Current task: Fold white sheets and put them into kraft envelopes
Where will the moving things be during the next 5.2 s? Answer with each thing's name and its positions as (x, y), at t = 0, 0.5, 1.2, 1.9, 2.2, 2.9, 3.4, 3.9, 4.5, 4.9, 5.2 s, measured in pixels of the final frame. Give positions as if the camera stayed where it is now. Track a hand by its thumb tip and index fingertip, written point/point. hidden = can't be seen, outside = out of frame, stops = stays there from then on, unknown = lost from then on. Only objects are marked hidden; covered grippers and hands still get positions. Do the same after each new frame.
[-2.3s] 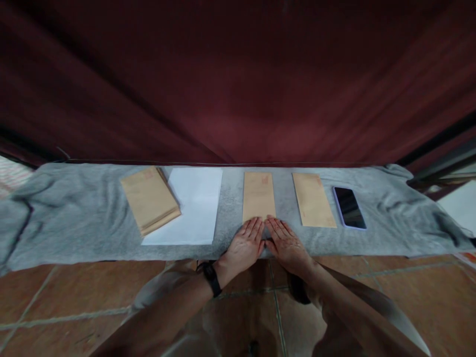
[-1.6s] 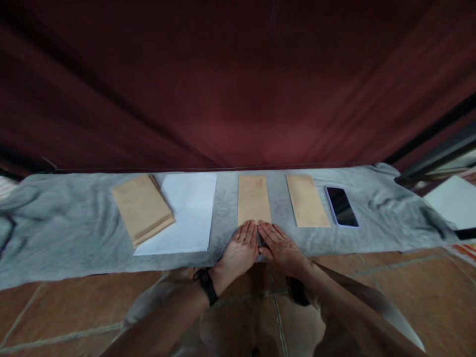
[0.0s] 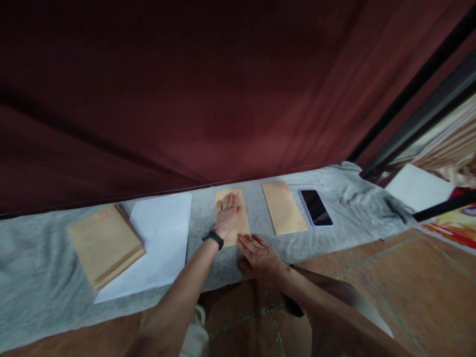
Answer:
kraft envelope: (232, 216) (231, 212) (239, 207) (232, 217) stops
left hand: (238, 208)/(237, 197) (224, 223)/(217, 211) (239, 228)/(238, 221) (230, 242)/(227, 230) (224, 243)/(221, 227) (248, 229)/(245, 214) (245, 218)/(244, 204) (240, 205)/(241, 194) (244, 216)/(246, 204) (245, 226)/(248, 213) (247, 234)/(249, 219)
right hand: (241, 263)/(236, 242) (237, 251)/(234, 235) (243, 229)/(243, 233) (240, 241)/(233, 231) (233, 264)/(230, 241) (242, 251)/(242, 234) (241, 251)/(241, 232) (241, 251)/(241, 230) (241, 251)/(241, 231) (245, 254)/(242, 235) (251, 250)/(243, 237)

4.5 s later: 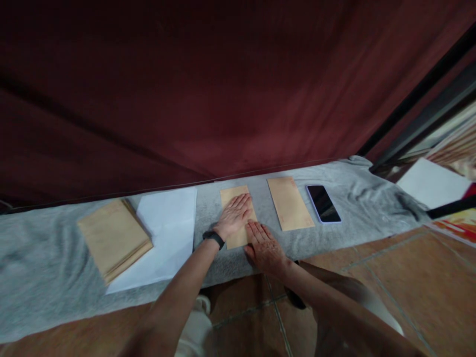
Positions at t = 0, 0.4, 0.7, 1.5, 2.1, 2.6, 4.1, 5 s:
left hand: (249, 211)/(252, 199) (250, 221)/(253, 209) (253, 229)/(254, 215) (261, 262)/(253, 234) (253, 263)/(247, 236) (248, 263)/(238, 237) (261, 269)/(254, 242) (236, 238)/(234, 226)
right hand: (247, 246)/(246, 226) (251, 249)/(248, 231) (257, 245)/(248, 232) (254, 245)/(247, 232) (252, 257)/(249, 234) (259, 253)/(257, 231) (248, 226)/(246, 209) (247, 225)/(245, 210)

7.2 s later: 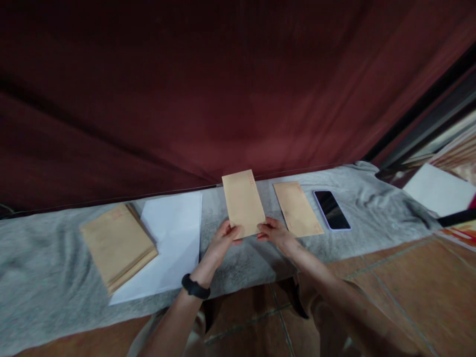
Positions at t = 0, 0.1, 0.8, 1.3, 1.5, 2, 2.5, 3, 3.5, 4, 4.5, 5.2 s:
kraft envelope: (243, 203) (243, 204) (245, 217) (245, 217) (245, 217) (245, 217) (245, 217) (245, 217) (245, 217) (245, 217) (245, 218) (244, 208)
left hand: (243, 227)/(240, 223) (245, 232)/(240, 230) (248, 244)/(241, 242) (253, 235)/(251, 221) (258, 240)/(250, 220) (247, 233)/(241, 217) (256, 209)/(254, 196) (251, 212)/(248, 201) (251, 247)/(251, 229) (242, 239)/(240, 221) (241, 238)/(239, 227) (245, 233)/(243, 226)
right hand: (256, 227)/(258, 227) (256, 228)/(257, 229) (248, 240)/(245, 222) (250, 242)/(246, 224) (254, 240)/(248, 224) (254, 239)/(255, 220) (252, 238)/(254, 222) (252, 238)/(254, 220) (254, 238)/(254, 220) (254, 239)/(254, 221) (255, 239)/(254, 221) (262, 225)/(263, 211)

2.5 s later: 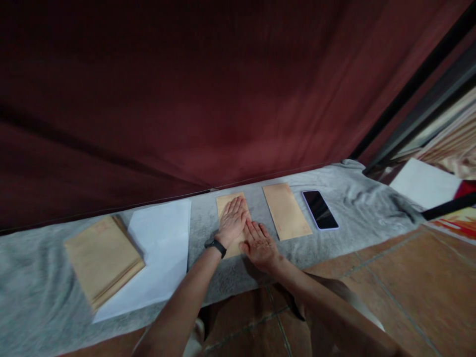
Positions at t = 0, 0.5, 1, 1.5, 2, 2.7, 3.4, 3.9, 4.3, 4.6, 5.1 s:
kraft envelope: (235, 223) (235, 223) (235, 223) (235, 223) (234, 223) (233, 213) (228, 227) (223, 232) (221, 237) (217, 231) (231, 246)
left hand: (245, 213)/(244, 201) (240, 217)/(238, 205) (240, 252)/(240, 233) (232, 245)/(230, 226) (230, 244)/(228, 233) (232, 239)/(232, 231) (221, 228)/(220, 226) (205, 221)/(204, 219) (198, 220)/(193, 220) (191, 220)/(187, 219) (224, 231)/(224, 218)
right hand: (242, 243)/(244, 226) (242, 243)/(244, 224) (243, 243)/(243, 225) (244, 244)/(244, 226) (245, 244)/(244, 226) (252, 229)/(253, 215) (249, 242)/(251, 244) (248, 246)/(250, 247) (250, 245)/(253, 245) (248, 243)/(252, 239) (253, 259)/(256, 256)

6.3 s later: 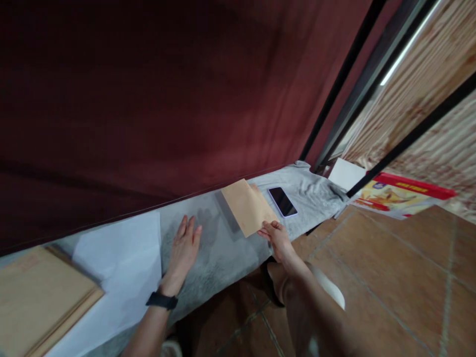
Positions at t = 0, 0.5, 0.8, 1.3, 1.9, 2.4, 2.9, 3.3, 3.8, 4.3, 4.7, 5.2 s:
white paper sheet: (113, 280) (113, 280) (113, 280) (113, 280) (113, 280) (113, 280) (113, 280) (115, 279) (121, 277) (197, 245) (207, 241) (209, 243)
left hand: (200, 229)/(195, 218) (219, 238)/(216, 227) (230, 247)/(231, 235) (226, 249)/(228, 238) (222, 254)/(225, 242) (183, 248)/(184, 238) (165, 273)/(148, 260) (158, 276)/(147, 262) (161, 269)/(167, 268) (208, 247)/(208, 247) (200, 250)/(198, 238) (218, 247)/(209, 234)
right hand: (262, 221)/(270, 228) (268, 218)/(274, 224) (271, 218)/(277, 223) (270, 219)/(274, 223) (273, 228)/(273, 228) (242, 243)/(242, 242) (204, 261)/(203, 261) (211, 260)/(209, 260) (208, 254)/(209, 254) (219, 234)/(219, 232) (230, 231)/(228, 228) (232, 230)/(230, 218)

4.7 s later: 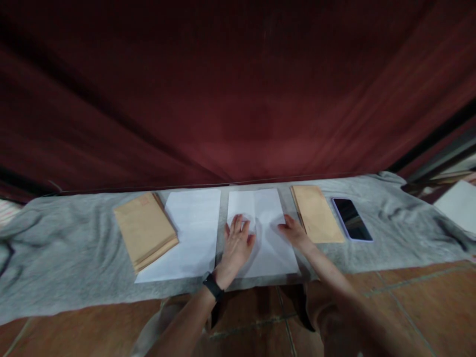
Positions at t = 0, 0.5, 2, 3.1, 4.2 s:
left hand: (250, 236)/(249, 223) (266, 240)/(260, 223) (241, 234)/(237, 216) (260, 245)/(256, 224) (247, 219)/(242, 205)
right hand: (280, 228)/(278, 224) (282, 228)/(281, 215) (271, 236)/(275, 217) (269, 227)/(267, 214) (265, 207)/(270, 196)

